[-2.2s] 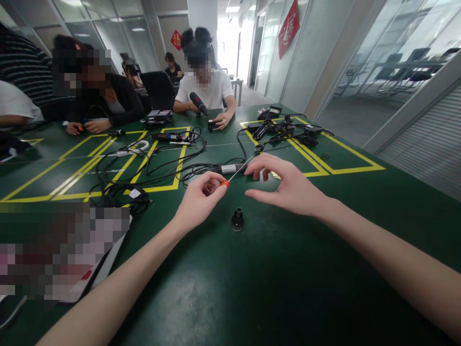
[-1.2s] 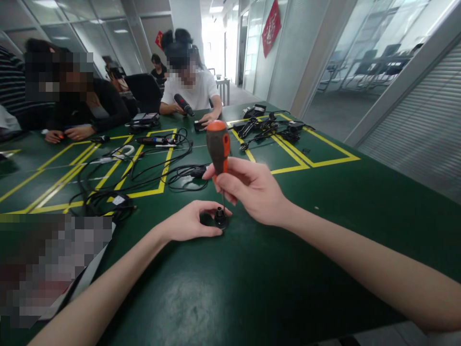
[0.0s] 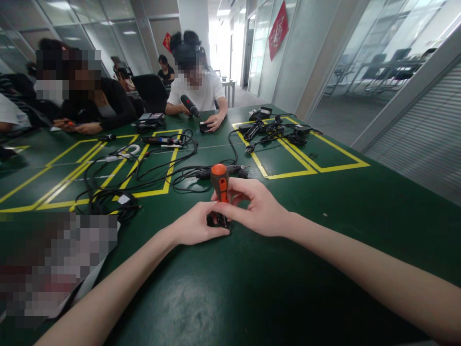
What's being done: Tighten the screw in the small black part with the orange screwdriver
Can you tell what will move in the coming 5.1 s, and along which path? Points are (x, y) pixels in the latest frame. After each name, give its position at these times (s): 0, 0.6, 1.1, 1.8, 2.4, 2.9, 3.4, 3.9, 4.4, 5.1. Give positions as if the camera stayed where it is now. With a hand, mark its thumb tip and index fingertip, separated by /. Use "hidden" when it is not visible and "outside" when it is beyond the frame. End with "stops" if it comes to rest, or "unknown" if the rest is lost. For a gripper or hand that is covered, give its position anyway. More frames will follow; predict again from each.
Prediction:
orange and gray screwdriver: (221, 187) (227, 186) (235, 180) (224, 184) (241, 183) (238, 182) (231, 183) (239, 182) (252, 188) (249, 187)
left hand: (231, 231)/(229, 222) (231, 235)/(228, 226) (234, 236)/(227, 224) (227, 236)/(225, 228) (222, 238)/(224, 230) (220, 240)/(220, 223) (226, 240)/(220, 227) (227, 238)/(224, 223) (233, 242)/(234, 223) (225, 238)/(224, 222)
right hand: (212, 207)/(217, 207) (222, 211)/(220, 200) (221, 202)/(221, 187) (220, 203)/(215, 180) (232, 204)/(232, 201) (220, 194)/(226, 184) (221, 195)/(216, 164) (235, 196)/(228, 174) (251, 166)/(247, 183) (247, 166)/(246, 181)

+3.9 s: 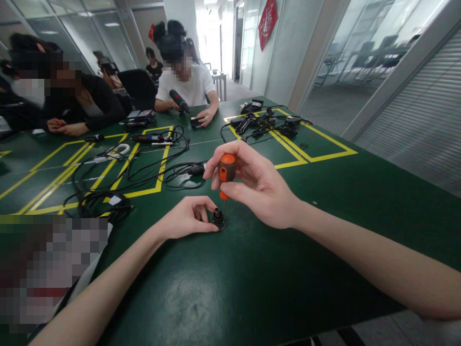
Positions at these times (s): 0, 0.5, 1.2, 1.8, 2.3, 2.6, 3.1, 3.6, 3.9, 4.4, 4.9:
orange and gray screwdriver: (226, 175) (237, 180) (235, 180) (239, 176) (246, 181) (247, 175) (249, 183) (254, 176) (247, 176) (251, 175) (255, 176)
left hand: (222, 232)/(218, 218) (227, 235)/(228, 217) (219, 232)/(219, 217) (230, 231)/(223, 218) (228, 231)/(224, 215) (229, 231)/(225, 215) (230, 231)/(225, 220) (222, 232)/(222, 214) (221, 229)/(222, 214) (225, 233)/(222, 216) (226, 233)/(228, 216)
right hand: (223, 189)/(215, 168) (234, 158)/(234, 176) (231, 158)/(232, 174) (233, 154)/(239, 171) (239, 147)/(239, 194) (250, 154)/(245, 176) (239, 163)/(244, 188) (251, 153)/(250, 172) (242, 148)/(242, 180) (254, 157)/(249, 171) (253, 145)/(250, 182)

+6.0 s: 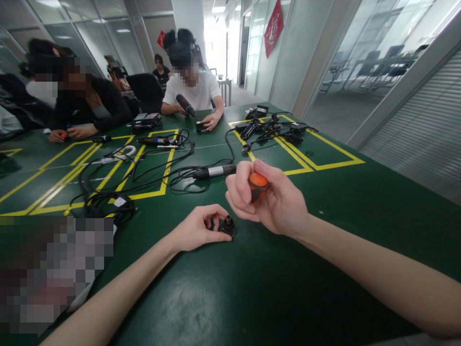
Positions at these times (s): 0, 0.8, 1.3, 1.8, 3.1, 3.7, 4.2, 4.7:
left hand: (233, 240)/(230, 223) (225, 233)/(230, 217) (228, 242)/(231, 223) (232, 240)/(234, 226) (229, 239)/(233, 221) (226, 236)/(230, 217) stops
right hand: (250, 156)/(249, 197) (261, 154)/(252, 197) (254, 146)/(255, 198) (254, 149)/(258, 204) (249, 161)/(248, 205) (259, 155)/(247, 193) (249, 152)/(248, 200) (253, 157)/(249, 184)

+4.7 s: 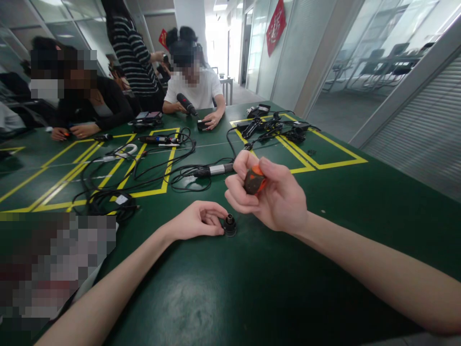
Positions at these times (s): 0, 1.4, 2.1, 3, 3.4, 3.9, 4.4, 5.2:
right hand: (256, 154)/(251, 182) (253, 150)/(247, 173) (256, 155)/(244, 179) (250, 152)/(245, 198) (253, 164)/(246, 193) (252, 149)/(249, 193) (252, 149)/(248, 195) (266, 143)/(251, 194)

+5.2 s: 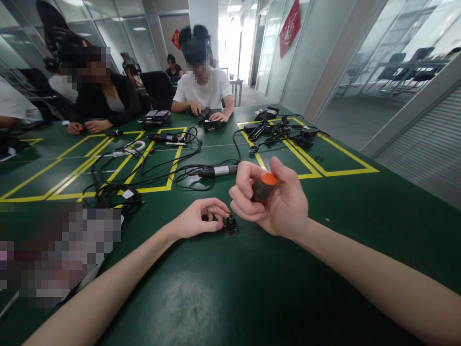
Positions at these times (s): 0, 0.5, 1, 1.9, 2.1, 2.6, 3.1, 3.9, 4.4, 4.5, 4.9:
orange and gray screwdriver: (263, 188) (260, 184) (248, 195) (261, 196) (263, 187) (265, 188) (262, 185) (261, 188) (264, 185) (265, 183) (261, 185)
left hand: (224, 229)/(228, 217) (225, 231)/(227, 219) (227, 236)/(228, 226) (231, 239)/(228, 229) (232, 240)/(229, 227) (233, 242)/(231, 228) (229, 238)/(233, 218) (228, 223)/(230, 220) (232, 220)/(227, 223) stops
right hand: (272, 148)/(254, 197) (260, 164)/(256, 201) (249, 180)/(240, 192) (255, 172)/(257, 213) (259, 155)/(259, 201) (257, 153)/(266, 207) (254, 155)/(261, 203) (264, 154)/(254, 195) (259, 149)/(261, 202) (264, 148)/(261, 199) (255, 149)/(256, 200)

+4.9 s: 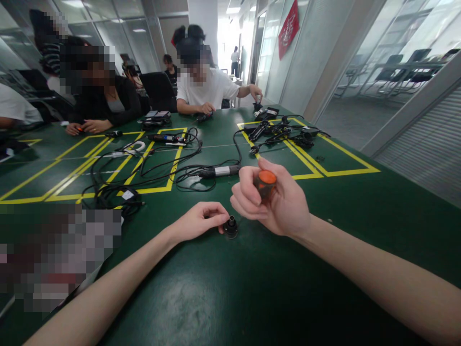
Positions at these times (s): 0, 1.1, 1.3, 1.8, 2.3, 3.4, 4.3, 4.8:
left hand: (234, 220)/(228, 224) (234, 220)/(227, 225) (234, 219)/(226, 226) (234, 219)/(225, 226) (233, 220)/(227, 226) (234, 220)/(226, 226) (230, 240)/(229, 226) (232, 240)/(230, 225)
right hand: (258, 148)/(259, 200) (257, 148)/(263, 197) (264, 149)/(262, 195) (261, 147)/(265, 198) (258, 159)/(261, 201) (272, 162)/(265, 193) (272, 159)/(260, 195) (261, 156)/(262, 202)

